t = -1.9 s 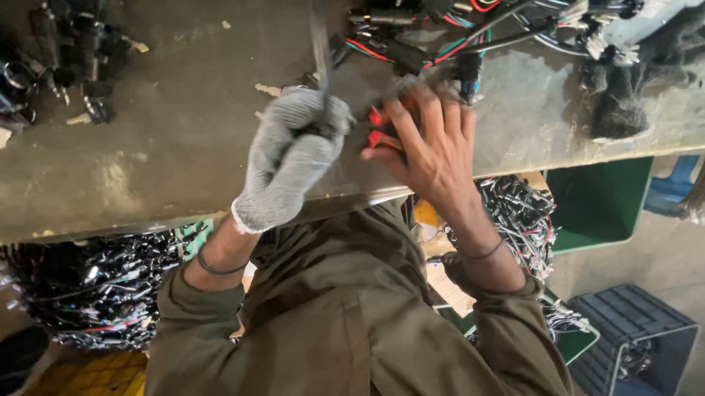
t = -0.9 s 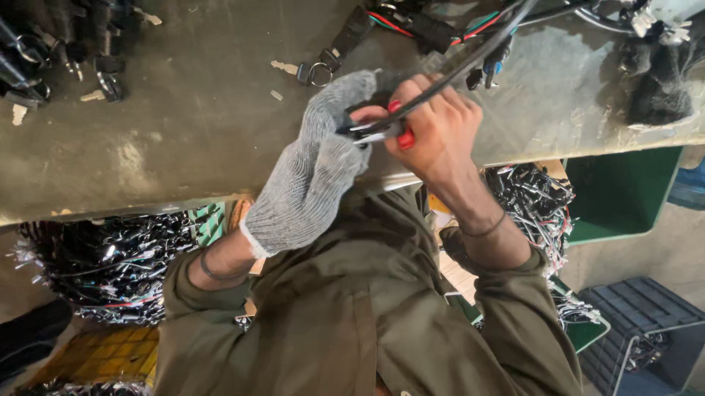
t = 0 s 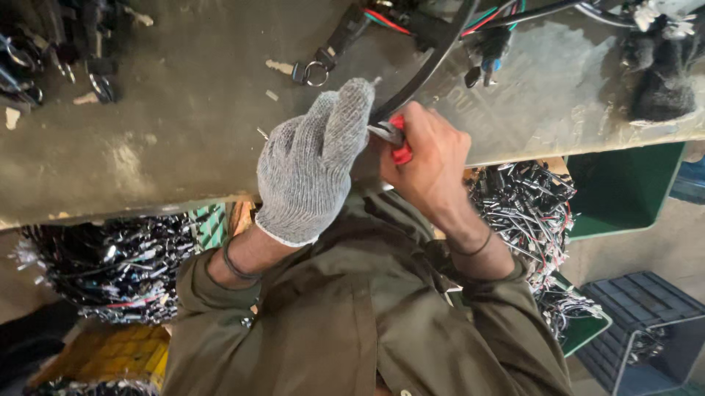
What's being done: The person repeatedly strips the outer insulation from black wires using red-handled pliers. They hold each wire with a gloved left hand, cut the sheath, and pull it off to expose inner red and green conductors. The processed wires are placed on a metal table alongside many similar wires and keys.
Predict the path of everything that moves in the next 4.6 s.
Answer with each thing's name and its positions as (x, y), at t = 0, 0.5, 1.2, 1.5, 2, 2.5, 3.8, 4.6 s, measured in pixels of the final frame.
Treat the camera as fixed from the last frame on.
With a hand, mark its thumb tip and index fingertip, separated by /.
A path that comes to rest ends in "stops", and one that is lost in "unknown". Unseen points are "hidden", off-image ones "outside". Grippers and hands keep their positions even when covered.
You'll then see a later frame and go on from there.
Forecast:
red-handled pliers: (398, 137) (390, 138) (400, 112) stops
key switch with black cable: (397, 101) (426, 156) hidden hidden hidden hidden hidden hidden
key switch with black cable: (465, 30) (465, 30) (465, 30) (455, 38) (454, 132) (332, 208) (380, 124) (333, 118)
left hand: (349, 144)/(352, 99) (374, 202)/(380, 121) (173, 78)/outside (375, 112)/(380, 37) (394, 167)/(408, 134) (297, 123)/(315, 96) (362, 165)/(397, 156) (384, 152)/(379, 120)
right hand: (388, 144)/(400, 128) (360, 138)/(381, 126) (403, 135)/(423, 89) (532, 25)/(518, 4) (494, 120)/(476, 88) (348, 202)/(349, 180) (419, 114)/(409, 97) (398, 144)/(402, 108)

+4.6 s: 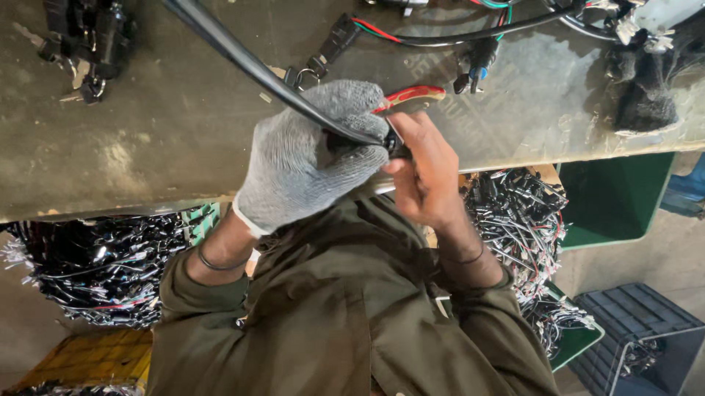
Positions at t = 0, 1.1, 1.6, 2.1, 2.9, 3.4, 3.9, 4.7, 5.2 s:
red-handled pliers: (401, 99) (401, 99) (380, 117) (409, 132) (386, 149) (387, 148) (392, 157) (375, 106) (375, 106)
key switch with black cable: (325, 121) (367, 158) (332, 64) (403, 126) (384, 119) (398, 110) (406, 165) hidden hidden
key switch with black cable: (397, 41) (397, 41) (397, 41) (397, 41) (397, 41) (397, 41) (397, 41) (398, 38) (405, 113)
left hand: (376, 156)/(371, 125) (374, 187)/(376, 178) (324, 109)/(340, 83) (349, 153)/(371, 117) (367, 167)/(338, 99) (341, 150)/(344, 110) (367, 225)/(385, 140) (64, 38)/outside (360, 178)/(372, 168)
right hand: (391, 150)/(395, 115) (375, 187)/(347, 146) (356, 149)/(400, 83) (393, 136)/(395, 126) (374, 148)/(377, 124) (377, 146)/(389, 127) (347, 156)/(371, 138) (390, 55)/(403, 29) (437, 92)/(484, 64)

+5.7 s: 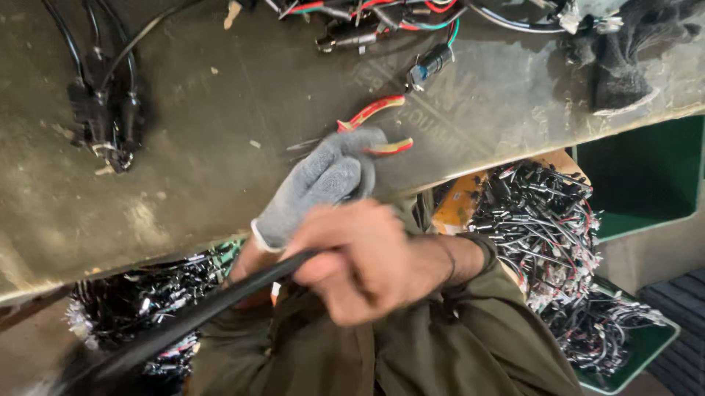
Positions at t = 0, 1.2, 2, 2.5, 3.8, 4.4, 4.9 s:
red-handled pliers: (358, 125) (358, 125) (358, 125) (358, 125) (367, 139) (382, 161) (380, 167)
key switch with black cable: (281, 270) (350, 127) (295, 176) (297, 143) (313, 116) (375, 157) (362, 144)
left hand: (327, 171)/(336, 159) (335, 174)/(359, 167) (373, 175)/(352, 144) (358, 170)/(346, 130) (318, 152)/(333, 135) (355, 204)/(345, 139) (367, 194)/(330, 125)
right hand: (299, 254)/(293, 241) (509, 99)/(493, 40) (385, 158)/(376, 132) (373, 159)/(361, 152) (363, 160)/(381, 115) (358, 154)/(378, 139) (373, 171)/(370, 152)

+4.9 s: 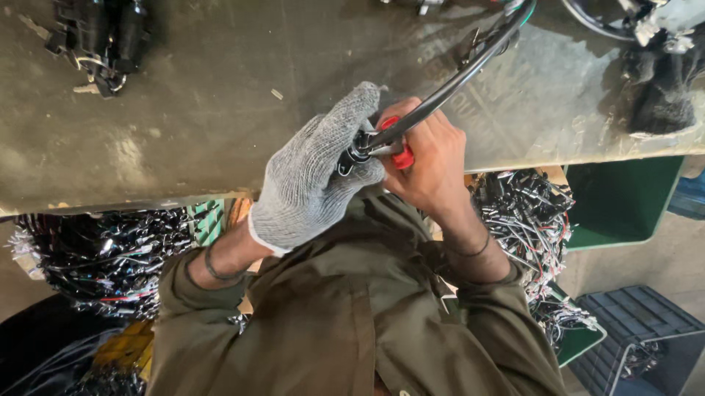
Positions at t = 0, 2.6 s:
red-handled pliers: (397, 145) (391, 93)
left hand: (381, 172)/(364, 88) (127, 38)/outside
right hand: (385, 147)/(388, 127) outside

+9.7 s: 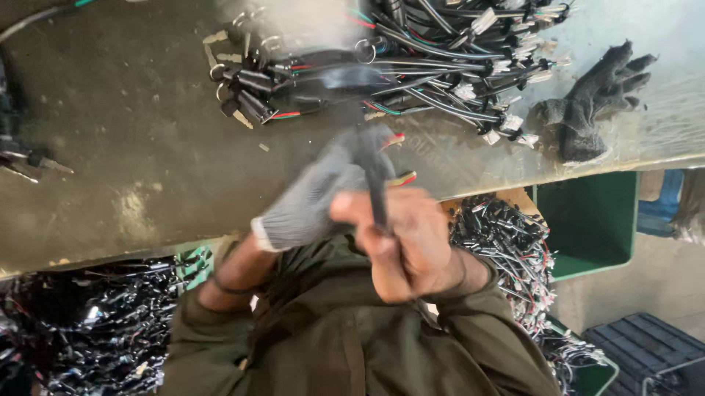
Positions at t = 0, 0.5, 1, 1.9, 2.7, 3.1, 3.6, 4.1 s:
red-handled pliers: (399, 163) (399, 163) (399, 163) (399, 163) (399, 163) (399, 163) (399, 163) (431, 158)
key switch with black cable: (374, 181) (386, 150) (348, 202) (327, 158) (346, 156) (310, 255) (324, 129) (373, 150)
left hand: (331, 163)/(348, 130) (383, 203)/(388, 176) (367, 221)/(370, 217) (359, 189)/(352, 158) (362, 197)/(363, 143) (354, 266)/(367, 235) (328, 176)/(338, 140) (340, 191)/(358, 171)
right hand: (339, 233)/(327, 211) (380, 169)/(408, 153) (546, 151)/(577, 91) (376, 183)/(368, 154) (370, 187)/(354, 180) (377, 254)/(345, 234) (352, 223)/(368, 155) (409, 178)/(400, 150)

